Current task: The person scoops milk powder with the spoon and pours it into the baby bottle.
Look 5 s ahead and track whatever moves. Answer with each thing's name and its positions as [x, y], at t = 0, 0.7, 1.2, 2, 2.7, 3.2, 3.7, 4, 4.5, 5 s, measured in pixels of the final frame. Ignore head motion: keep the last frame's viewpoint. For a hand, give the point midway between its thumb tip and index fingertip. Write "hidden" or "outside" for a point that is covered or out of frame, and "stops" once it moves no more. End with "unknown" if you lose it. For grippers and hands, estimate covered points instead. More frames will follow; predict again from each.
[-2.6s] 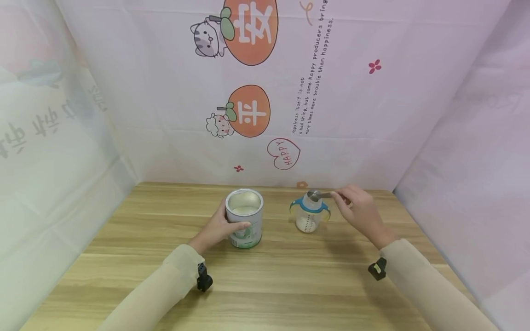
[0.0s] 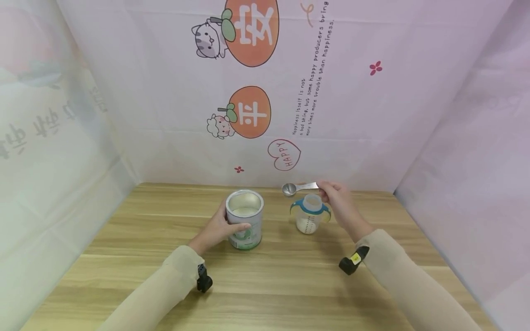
metal measuring spoon: [302, 187] [280, 189] [271, 193] [256, 199] [250, 202] [249, 205] [247, 206] [246, 208] stops
right hand: [323, 188] [303, 189] [293, 191] [270, 193] [256, 198] [253, 200] [251, 202] [250, 205] [251, 209] [251, 209]

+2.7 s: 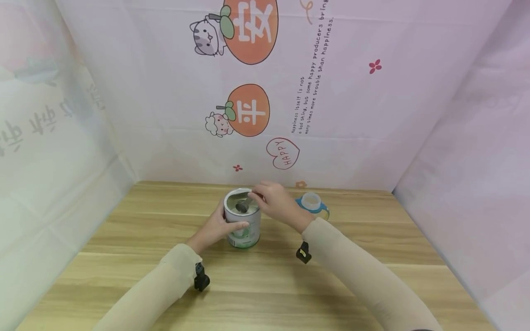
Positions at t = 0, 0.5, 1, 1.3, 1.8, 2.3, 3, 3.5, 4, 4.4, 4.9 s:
metal measuring spoon: [248, 200] [247, 203] [245, 205] [245, 207] [244, 209] [242, 209] [242, 206] [247, 202] [252, 200] stops
right hand: [255, 197] [252, 199] [249, 201] [249, 203] [249, 207] [250, 208] [252, 203] [260, 195] [266, 193] [269, 194] [271, 194]

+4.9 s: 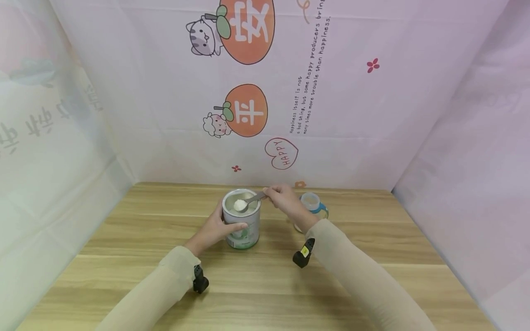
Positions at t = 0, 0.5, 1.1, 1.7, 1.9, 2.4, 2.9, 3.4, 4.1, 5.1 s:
metal measuring spoon: [253, 199] [253, 198] [255, 193] [262, 191] [267, 190] [280, 188] [299, 186] [316, 189] [325, 190] [324, 194]
right hand: [269, 194] [270, 193] [273, 190] [278, 186] [284, 185] [299, 183] [317, 183] [335, 185] [343, 188] [344, 192]

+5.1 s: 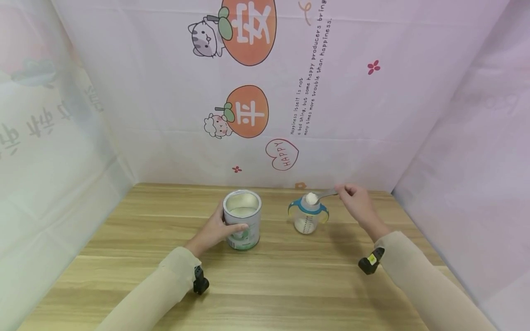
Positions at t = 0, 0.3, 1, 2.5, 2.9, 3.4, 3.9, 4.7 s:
right hand: [344, 193] [339, 194] [333, 196] [326, 205] [326, 204] [329, 201] [334, 196] [343, 193]

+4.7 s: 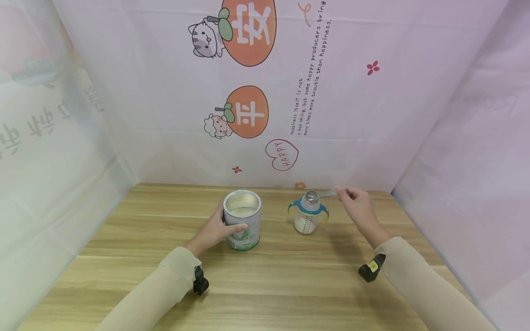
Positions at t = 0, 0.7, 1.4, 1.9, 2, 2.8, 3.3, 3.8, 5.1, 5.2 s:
metal measuring spoon: [325, 194] [326, 193] [311, 188] [294, 187] [290, 187] [267, 190] [259, 191] [253, 195] [244, 205] [244, 206]
right hand: [342, 193] [346, 193] [331, 189] [317, 188] [313, 188] [289, 187] [281, 189] [270, 188] [248, 200] [248, 200]

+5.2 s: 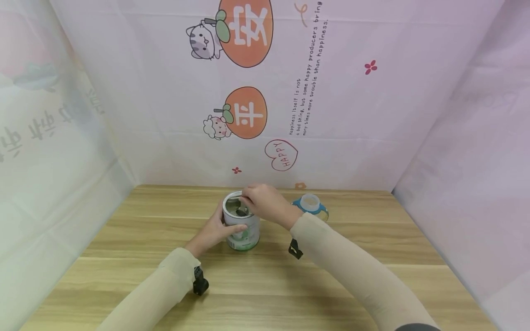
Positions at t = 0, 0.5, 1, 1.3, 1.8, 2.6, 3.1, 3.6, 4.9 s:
right hand: [247, 201] [247, 205] [248, 210] [248, 211] [249, 211] [249, 206] [255, 199] [264, 197] [267, 192]

